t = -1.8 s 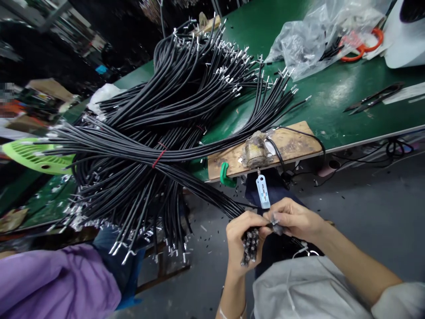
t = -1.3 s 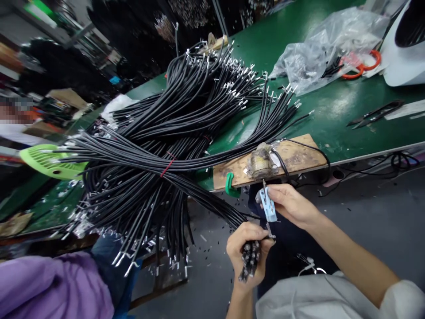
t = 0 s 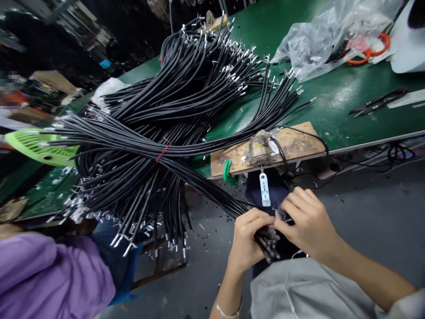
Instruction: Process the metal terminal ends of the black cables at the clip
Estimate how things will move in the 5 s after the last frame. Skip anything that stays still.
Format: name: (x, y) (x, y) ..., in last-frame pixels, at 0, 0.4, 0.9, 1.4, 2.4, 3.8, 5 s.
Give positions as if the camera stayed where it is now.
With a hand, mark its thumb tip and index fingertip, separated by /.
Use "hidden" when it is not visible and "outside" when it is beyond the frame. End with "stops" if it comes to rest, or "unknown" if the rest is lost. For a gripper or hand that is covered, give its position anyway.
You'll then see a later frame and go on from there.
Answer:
left hand: (275, 231)/(277, 224) (271, 229)/(273, 229) (265, 217)/(263, 216) (268, 221)/(270, 220) (262, 229)/(267, 217) (262, 224)/(266, 225) (262, 217)/(261, 216)
right hand: (279, 210)/(286, 216) (280, 221)/(273, 217) (260, 177)/(259, 192) (283, 173)/(270, 186) (275, 215)/(278, 222) (270, 220)/(269, 209) (263, 177)/(259, 192)

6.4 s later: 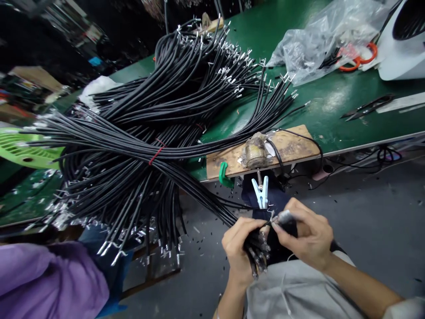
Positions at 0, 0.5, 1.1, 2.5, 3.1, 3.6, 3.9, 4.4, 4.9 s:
left hand: (264, 231)/(266, 226) (260, 224)/(264, 226) (266, 228)/(267, 227) (266, 233)/(265, 229) (265, 235)/(266, 231) (260, 223)/(260, 222) (259, 223)/(261, 223) (254, 220)/(257, 228) (264, 227)/(263, 236)
right hand: (274, 226)/(278, 223) (266, 219)/(264, 216) (270, 216)/(275, 227) (269, 219)/(272, 223) (262, 213)/(275, 223) (266, 212)/(271, 219) (265, 210)/(262, 213) (263, 217)/(276, 214) (272, 224)/(273, 235)

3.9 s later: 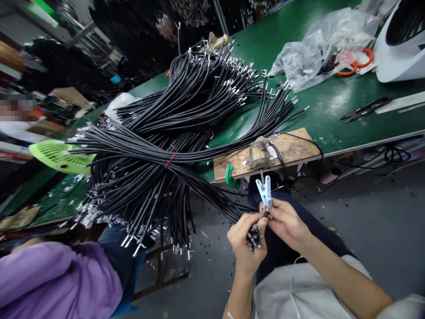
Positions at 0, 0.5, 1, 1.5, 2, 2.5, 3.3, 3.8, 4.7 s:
left hand: (263, 221)/(265, 221) (259, 219)/(262, 226) (268, 225)/(268, 234) (268, 224)/(264, 225) (267, 215)/(267, 216) (267, 231)/(270, 225) (262, 222)/(264, 230) (266, 232)/(267, 235) (263, 223)/(264, 226)
right hand: (268, 209)/(266, 212) (268, 216)/(279, 212) (275, 221)/(277, 232) (267, 179)/(263, 194) (274, 174)/(263, 192) (274, 228)/(271, 222) (269, 210)/(267, 215) (276, 209)/(274, 203) (271, 217)/(272, 210)

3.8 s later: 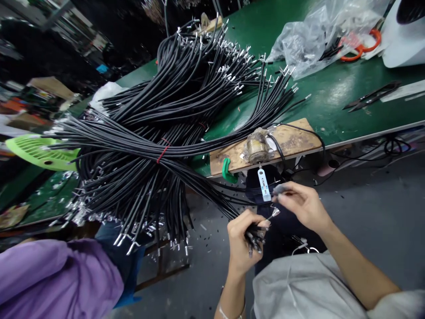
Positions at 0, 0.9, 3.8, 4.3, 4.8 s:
left hand: (265, 226)/(266, 229) (262, 217)/(263, 221) unknown
right hand: (275, 204)/(273, 197) (270, 211)/(271, 204) unknown

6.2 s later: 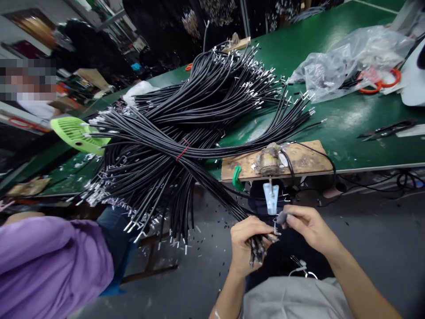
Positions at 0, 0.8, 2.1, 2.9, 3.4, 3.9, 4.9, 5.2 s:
left hand: (274, 238)/(275, 234) (269, 228)/(268, 226) (277, 248)/(276, 235) (267, 263)/(267, 257) (268, 268)/(267, 262) (266, 242)/(270, 239) (267, 234)/(270, 239) (267, 228)/(264, 246)
right hand: (285, 218)/(284, 226) (274, 186)/(260, 200) unknown

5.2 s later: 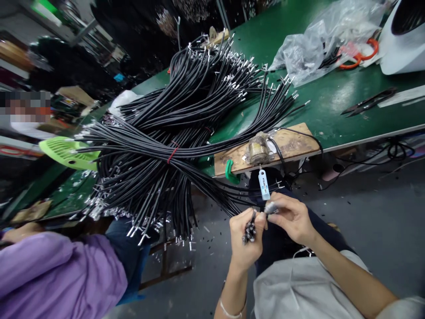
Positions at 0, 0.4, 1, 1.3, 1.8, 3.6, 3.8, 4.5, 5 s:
left hand: (263, 213)/(263, 230) (261, 213)/(265, 227) (268, 217)/(268, 216) (264, 207)/(267, 209) (268, 214)/(271, 213) (276, 222)/(268, 216) (273, 219)/(267, 213) (265, 215)/(263, 217) (265, 207)/(266, 208)
right hand: (270, 218)/(266, 212) (267, 211)/(269, 212) (267, 177)/(270, 189) (263, 170)/(258, 187) (289, 189)/(285, 192) unknown

